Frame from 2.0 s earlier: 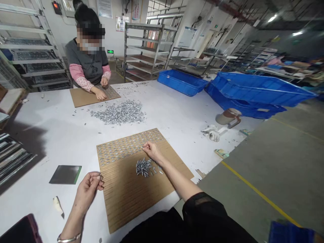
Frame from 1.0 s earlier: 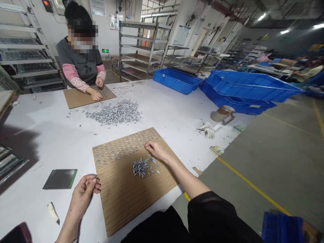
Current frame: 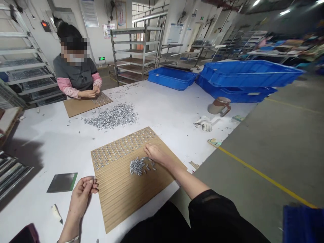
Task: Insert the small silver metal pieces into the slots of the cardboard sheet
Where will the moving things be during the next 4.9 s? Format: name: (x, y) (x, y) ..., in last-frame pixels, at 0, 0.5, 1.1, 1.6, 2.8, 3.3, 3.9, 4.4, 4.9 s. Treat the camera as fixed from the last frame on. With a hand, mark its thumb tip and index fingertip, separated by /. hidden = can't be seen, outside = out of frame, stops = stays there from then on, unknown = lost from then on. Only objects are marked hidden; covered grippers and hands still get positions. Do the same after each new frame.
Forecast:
left hand: (93, 181)/(93, 179) (94, 181)/(92, 180) (96, 179)/(93, 180) (97, 178)/(92, 180) (95, 178)/(91, 180) (95, 178)/(91, 179) (120, 171)/(118, 169) (132, 165)/(133, 166) unknown
right hand: (145, 149)/(146, 151) (141, 144)/(141, 146) stops

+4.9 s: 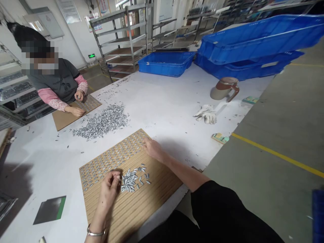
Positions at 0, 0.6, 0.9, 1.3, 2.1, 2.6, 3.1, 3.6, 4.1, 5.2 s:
few small silver metal pieces: hidden (117, 177) (124, 172) (135, 167) hidden hidden hidden hidden (95, 216) hidden
right hand: (144, 146)/(143, 146) (140, 150)/(140, 152) (137, 156)/(136, 156) (141, 156)/(141, 159) (146, 150)/(144, 148) (147, 152)/(145, 152) (154, 140)/(151, 142) (153, 141)/(151, 142) (109, 202)/(110, 201) (94, 192)/(95, 188)

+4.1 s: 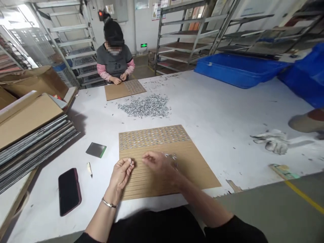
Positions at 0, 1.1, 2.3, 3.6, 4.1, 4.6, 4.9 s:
few small silver metal pieces: (132, 162) hidden (133, 156) hidden hidden (123, 160) (121, 156)
left hand: (132, 160)/(130, 161) (117, 164)/(119, 164) (133, 166)/(137, 167) (122, 165)/(125, 165) (121, 162)/(123, 165) (123, 160)/(124, 160) (123, 155)/(122, 156)
right hand: (144, 159)/(144, 159) (128, 150)/(128, 148) (132, 152)/(132, 152) (134, 154)/(133, 155) (133, 150)/(133, 153) stops

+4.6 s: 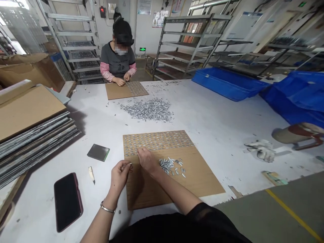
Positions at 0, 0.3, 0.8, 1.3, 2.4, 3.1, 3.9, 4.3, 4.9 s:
handful of small silver metal pieces: hidden hidden hidden hidden hidden hidden hidden (145, 159) (145, 175)
few small silver metal pieces: (130, 164) (129, 159) (132, 156) (133, 158) hidden hidden hidden hidden hidden
left hand: (130, 164)/(130, 164) (131, 159)/(129, 160) (132, 157)/(129, 156) (134, 159)/(132, 159) (136, 161)/(135, 164) unknown
right hand: (138, 153)/(138, 155) (139, 153)/(138, 155) (138, 156)/(137, 157) (141, 157)/(137, 156) (145, 152)/(143, 152) (135, 116)/(135, 113) (148, 105)/(148, 113) (144, 160)/(146, 162) (156, 171)/(152, 170)

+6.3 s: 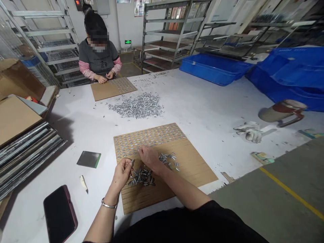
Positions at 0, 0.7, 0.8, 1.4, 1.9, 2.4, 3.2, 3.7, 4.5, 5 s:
handful of small silver metal pieces: (141, 178) (141, 178) (141, 178) (141, 178) (141, 178) (141, 178) (142, 177) (174, 173) stops
left hand: (133, 162)/(131, 165) (138, 164)/(137, 162) (136, 166)/(137, 166) (134, 167)/(135, 171) (151, 159)/(148, 162) (141, 158)/(141, 160) (153, 178)/(157, 179) (156, 170)/(157, 173) (161, 157)/(157, 158) (147, 145)/(148, 147)
right hand: (140, 150)/(141, 152) (143, 156)/(142, 158) (146, 153)/(144, 156) (148, 148)/(146, 147) (151, 160)/(148, 160) (149, 147)/(149, 150) (166, 162)/(161, 161) (162, 149)/(159, 150) (159, 158)/(158, 160) (161, 144)/(161, 148)

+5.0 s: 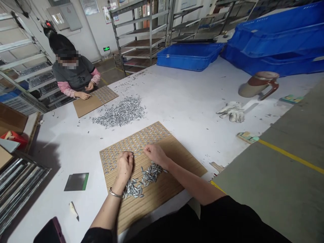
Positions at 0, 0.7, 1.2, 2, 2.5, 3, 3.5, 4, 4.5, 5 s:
left hand: (131, 156)/(133, 156) (136, 150)/(138, 154) (127, 162)/(129, 165) (124, 178)/(125, 178) (122, 174)/(123, 173) (127, 170)/(126, 170) (150, 169)/(149, 170) (128, 171)/(127, 172) (141, 169)/(146, 168) (140, 165)/(141, 167)
right hand: (146, 150)/(147, 154) (152, 159)/(151, 161) (154, 152)/(153, 154) (150, 147)/(148, 149) (145, 150)/(144, 151) (145, 152)/(143, 152) (148, 164)/(148, 167) (153, 145)/(152, 147) (155, 160)/(155, 162) (160, 144)/(157, 146)

